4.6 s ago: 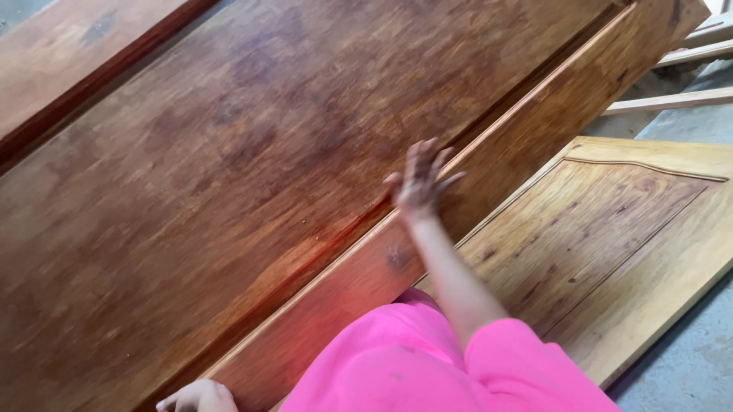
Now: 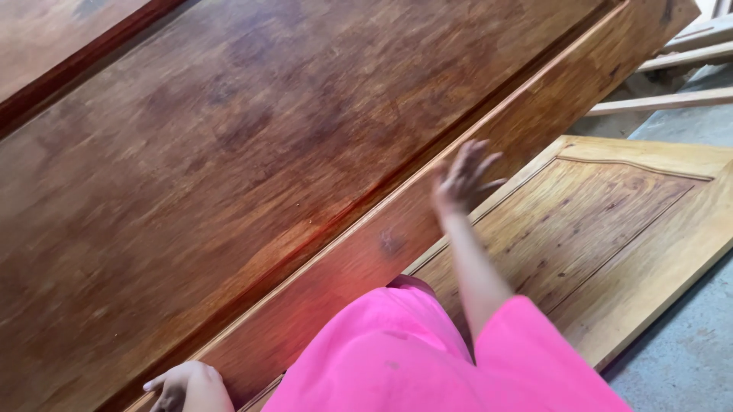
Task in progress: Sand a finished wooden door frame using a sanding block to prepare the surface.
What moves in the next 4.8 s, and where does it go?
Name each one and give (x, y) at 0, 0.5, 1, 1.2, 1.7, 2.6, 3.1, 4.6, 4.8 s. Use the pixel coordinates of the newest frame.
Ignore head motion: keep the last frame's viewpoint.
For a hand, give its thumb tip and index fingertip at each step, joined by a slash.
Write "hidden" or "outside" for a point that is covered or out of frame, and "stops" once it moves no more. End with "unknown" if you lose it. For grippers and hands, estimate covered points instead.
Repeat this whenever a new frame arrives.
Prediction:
small dark sanding block: hidden hidden (452, 156) (440, 145) (357, 213) (411, 166) (358, 200) (326, 217) (332, 221)
right hand: (436, 162)/(471, 140) (441, 123)/(466, 102) (447, 166)/(456, 144) (442, 145)/(437, 139) (372, 201)/(364, 204) (411, 165)/(402, 169) (371, 199)/(374, 156) (506, 145)/(534, 165) (505, 144)/(534, 163)

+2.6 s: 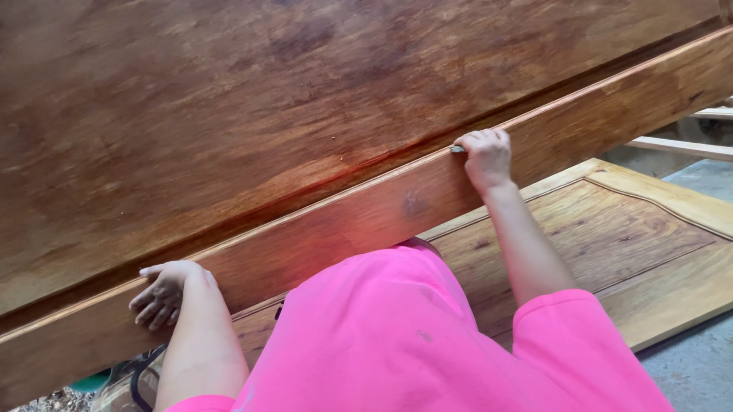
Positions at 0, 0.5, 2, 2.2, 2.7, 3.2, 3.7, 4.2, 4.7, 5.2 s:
small dark sanding block: (459, 149) (396, 167) (361, 173) (366, 179) (370, 183) (399, 178) (391, 185) (418, 173) (404, 180) (432, 171)
left hand: (141, 272)/(129, 308) (137, 275)/(123, 306) (362, 188)/(348, 160) (363, 187)/(360, 167) (367, 185)/(364, 180) (393, 174)/(392, 175) (386, 182)/(384, 183) (415, 177)/(411, 171) (399, 181)/(397, 179) (423, 169)/(423, 170)
right hand: (460, 148)/(448, 149) (410, 170)/(427, 126) (553, 159)/(574, 187) (552, 158)/(574, 185) (554, 158)/(574, 185) (553, 161)/(574, 187) (554, 163)/(575, 190) (549, 168)/(572, 194) stops

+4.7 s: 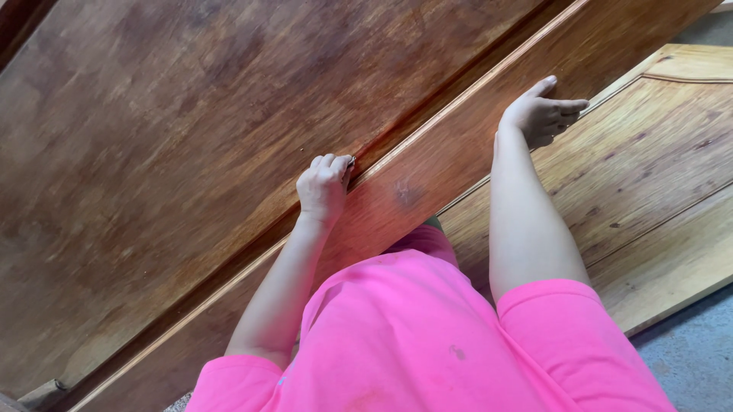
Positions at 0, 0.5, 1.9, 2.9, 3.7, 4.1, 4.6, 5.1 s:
small dark sanding block: (348, 166) (380, 145) (370, 154) (461, 88) (421, 119) (431, 109) (458, 96) (454, 94)
left hand: (352, 164)/(349, 163) (377, 140)/(377, 143) (376, 152)/(371, 149) (451, 86)/(450, 90) (423, 119)/(418, 118) (432, 106)/(427, 107) (451, 88)/(451, 92) (448, 85)/(450, 86)
right hand: (554, 77)/(593, 102) (554, 81)/(593, 106) (549, 92)/(586, 117) (544, 97)/(584, 121) stops

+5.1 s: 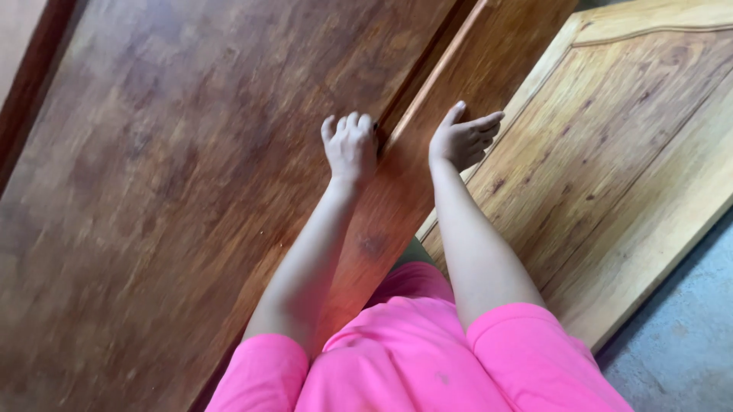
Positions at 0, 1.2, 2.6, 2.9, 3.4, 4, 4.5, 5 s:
small dark sanding block: (376, 132) (362, 162) (337, 161) (342, 162) (341, 163) (364, 168) (373, 158) (350, 182)
left hand: (367, 125)/(369, 126) (348, 165)/(365, 121) (351, 164)/(348, 145) (356, 166)/(351, 150) (358, 168)/(350, 156) (366, 179)/(359, 162) (374, 166)/(369, 152) (353, 185)/(351, 177)

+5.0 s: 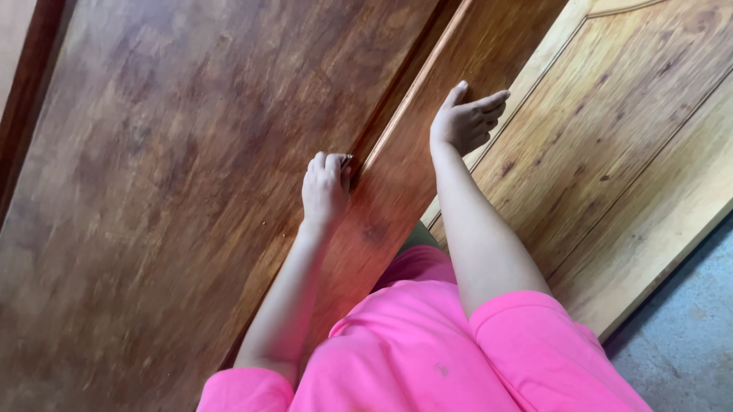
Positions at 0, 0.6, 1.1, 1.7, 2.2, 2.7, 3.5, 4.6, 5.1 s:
small dark sanding block: (346, 164) (357, 151) (381, 117) (318, 213) (329, 193) (376, 124) (398, 80) (374, 115) (387, 110)
left hand: (349, 167)/(346, 158) (347, 155)/(348, 150) (369, 122)/(368, 120) (318, 217)/(316, 210) (323, 195)/(324, 190) (370, 126)/(367, 124) (393, 80)/(386, 80) (376, 112)/(368, 111) (385, 103)/(383, 104)
right hand: (463, 84)/(512, 91) (464, 81)/(513, 90) (464, 83)/(513, 92) (469, 80)/(519, 90) (469, 81)/(518, 88) (467, 81)/(518, 89) (462, 83)/(514, 92) outside outside

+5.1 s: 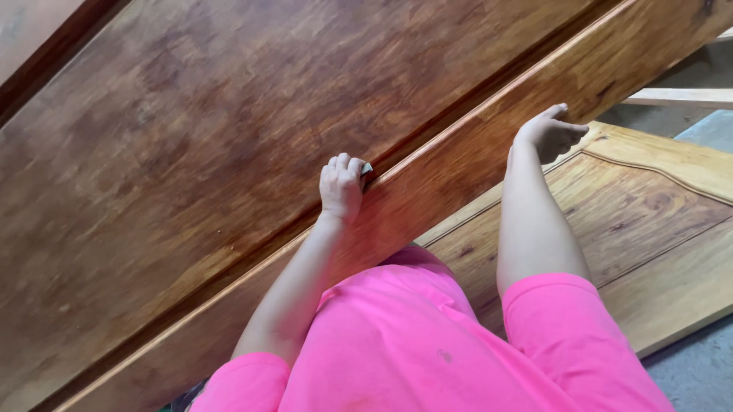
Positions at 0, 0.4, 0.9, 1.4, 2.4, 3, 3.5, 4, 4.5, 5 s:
small dark sanding block: (364, 171) (424, 133) (383, 152) (450, 106) (497, 66) (421, 124) (502, 63) (385, 154) (501, 75) (428, 119)
left hand: (365, 164)/(363, 164) (416, 129)/(414, 129) (378, 148)/(380, 145) (436, 102)/(438, 101) (484, 63)/(484, 64) (413, 118)/(415, 117) (489, 62)/(491, 61) (381, 151)/(382, 148) (486, 72)/(488, 71) (437, 117)/(429, 112)
right hand: (565, 103)/(591, 125) (550, 116)/(577, 141) (558, 98)/(586, 122) (554, 99)/(581, 122) (545, 100)/(573, 121) (549, 98)/(576, 120) (548, 102)/(576, 123) (552, 100)/(577, 121) (550, 105)/(577, 125) (559, 96)/(587, 118)

